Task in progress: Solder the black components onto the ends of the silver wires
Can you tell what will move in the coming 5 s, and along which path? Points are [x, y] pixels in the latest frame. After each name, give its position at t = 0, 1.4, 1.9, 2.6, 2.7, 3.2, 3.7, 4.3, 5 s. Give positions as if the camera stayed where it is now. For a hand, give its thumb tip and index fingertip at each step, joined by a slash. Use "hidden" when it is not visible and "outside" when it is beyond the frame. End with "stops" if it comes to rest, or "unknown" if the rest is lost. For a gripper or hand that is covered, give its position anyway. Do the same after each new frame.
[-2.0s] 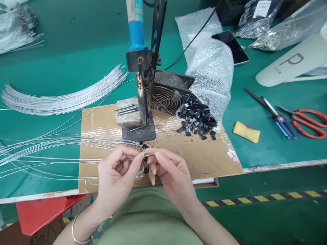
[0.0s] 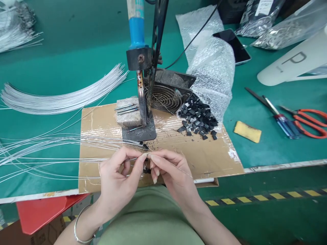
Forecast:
pair of silver wires: [77, 160] [80, 158] [81, 154] [83, 149] [83, 149] [84, 148] [84, 144] [85, 139] [85, 135]
thin solder wire: [175, 167] [197, 143] [185, 158] [178, 160] [178, 160] [178, 162] [178, 160] [177, 155] [172, 147]
small black component: hidden hidden [156, 146] [145, 143] [145, 143] [146, 144] [148, 141] [148, 134] [146, 130]
left hand: [142, 156]/[142, 161] [138, 151]/[140, 153] [139, 149]/[140, 152] [142, 149]/[143, 155] [142, 148]/[143, 154] [144, 148]/[144, 154] [142, 142]/[142, 147] [143, 137]/[143, 140] [141, 133]/[141, 135]
right hand: [152, 157]/[149, 159] [176, 138]/[180, 138] [156, 143]/[156, 143] [149, 144]/[145, 144] [149, 144]/[145, 144] [151, 145]/[145, 144] [167, 145]/[163, 131] [160, 143]/[164, 150] [156, 136]/[161, 143]

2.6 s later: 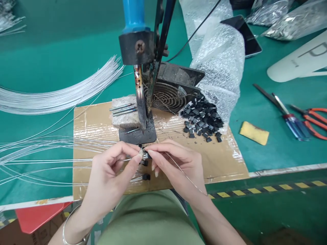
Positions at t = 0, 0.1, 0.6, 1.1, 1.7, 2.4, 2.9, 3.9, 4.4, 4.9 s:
pair of silver wires: [72, 161] [72, 160] [73, 160] [72, 155] [74, 149] [74, 144] [73, 142] [70, 144] stops
thin solder wire: [183, 172] [183, 172] [182, 174] [182, 170] [181, 166] [175, 156] stops
small black component: [145, 150] [145, 150] [146, 151] [148, 147] [148, 140] [145, 135] stops
left hand: [141, 157]/[141, 164] [141, 156]/[142, 163] [143, 155]/[144, 162] [141, 148]/[140, 154] [142, 142]/[141, 146] [139, 138]/[139, 141] stops
right hand: [149, 152]/[144, 153] [149, 152]/[144, 152] [151, 152]/[144, 152] [169, 151]/[164, 135] [162, 150]/[166, 159] [157, 143]/[162, 151] [157, 141]/[162, 150] stops

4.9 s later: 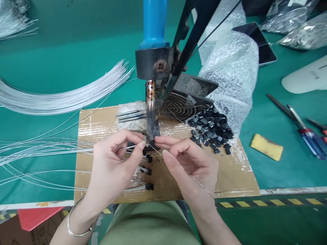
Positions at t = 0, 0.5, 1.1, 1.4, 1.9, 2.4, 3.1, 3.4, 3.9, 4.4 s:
thin solder wire: [183, 170] [183, 172] [183, 171] [182, 172] [182, 172] [182, 172] [182, 171] [181, 172] [180, 173] [179, 177]
right hand: [162, 151]/[168, 162] [163, 152]/[168, 164] [161, 152]/[167, 163] [161, 152]/[167, 163] [162, 152]/[167, 164] [162, 152]/[166, 162] [161, 151]/[165, 162] [160, 151]/[164, 161] [159, 154]/[162, 162] [158, 156]/[160, 162]

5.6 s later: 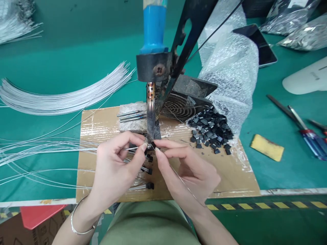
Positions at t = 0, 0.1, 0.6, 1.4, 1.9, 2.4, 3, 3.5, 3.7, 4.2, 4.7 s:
thin solder wire: [178, 176] [178, 176] [178, 177] [178, 177] [178, 176] [178, 176] [204, 159] [188, 173] [184, 178] stops
small black component: [153, 145] [153, 145] [152, 145] [152, 145] [152, 145] [153, 145] [152, 150] [151, 153] [152, 153] [152, 146] [153, 144]
left hand: [145, 146]/[147, 150] [145, 146]/[147, 151] [145, 146]/[147, 150] [145, 147]/[147, 151] [146, 146]/[147, 149] [145, 146]/[146, 151] [144, 150]/[144, 156] [144, 152]/[144, 157] [144, 152]/[144, 157] [146, 147]/[146, 152] [146, 145]/[146, 149]
right hand: [158, 154]/[157, 159] [158, 154]/[158, 158] [158, 154]/[158, 159] [157, 153]/[157, 158] [158, 153]/[156, 157] [157, 153]/[156, 157] [205, 145]/[182, 146] [177, 154]/[177, 169] [167, 158]/[170, 168] [163, 158]/[170, 171] [164, 157]/[169, 169]

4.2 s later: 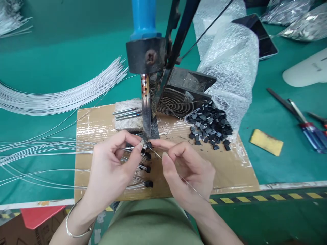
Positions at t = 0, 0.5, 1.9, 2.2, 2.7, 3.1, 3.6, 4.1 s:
pair of silver wires: [74, 153] [74, 153] [74, 152] [74, 152] [73, 151] [60, 148] stops
thin solder wire: [181, 176] [181, 174] [181, 173] [181, 173] [184, 170] [215, 159] [214, 162] [211, 162]
small black component: [149, 144] [150, 142] [150, 143] [150, 143] [148, 146] [142, 153] stops
left hand: [142, 146]/[143, 150] [142, 143]/[142, 148] [142, 143]/[142, 148] [142, 144]/[142, 149] [137, 147]/[139, 152] [122, 153]/[125, 149] [94, 106]/[88, 106] [90, 92]/[91, 94]
right hand: [160, 156]/[168, 169] [161, 155]/[167, 167] [161, 155]/[166, 167] [161, 155]/[166, 167] [167, 151]/[171, 163] [202, 144]/[203, 155] [200, 144]/[201, 155] [200, 145]/[200, 154]

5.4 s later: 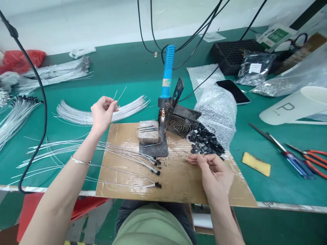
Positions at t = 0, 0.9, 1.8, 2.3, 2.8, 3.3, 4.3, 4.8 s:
thin solder wire: [207, 167] [198, 190] [194, 196] [191, 197] [193, 179] [186, 172] [185, 166] [185, 165]
pair of silver wires: [89, 132] [100, 164] [101, 167] [104, 162] [113, 145] [118, 144] [119, 146] [119, 147]
left hand: [117, 102]/[116, 104] [150, 176]/[158, 175] [156, 187]/[154, 196] [158, 189]/[153, 197] [163, 169]/[157, 177] [161, 163]/[159, 166] [159, 163]/[158, 169] [159, 162]/[159, 167]
right hand: [198, 152]/[200, 161] [173, 177]/[172, 181] [168, 193]/[173, 195] [165, 190]/[171, 198] [182, 167]/[169, 174] [169, 162]/[164, 163] [165, 161]/[164, 165] [167, 160]/[164, 163]

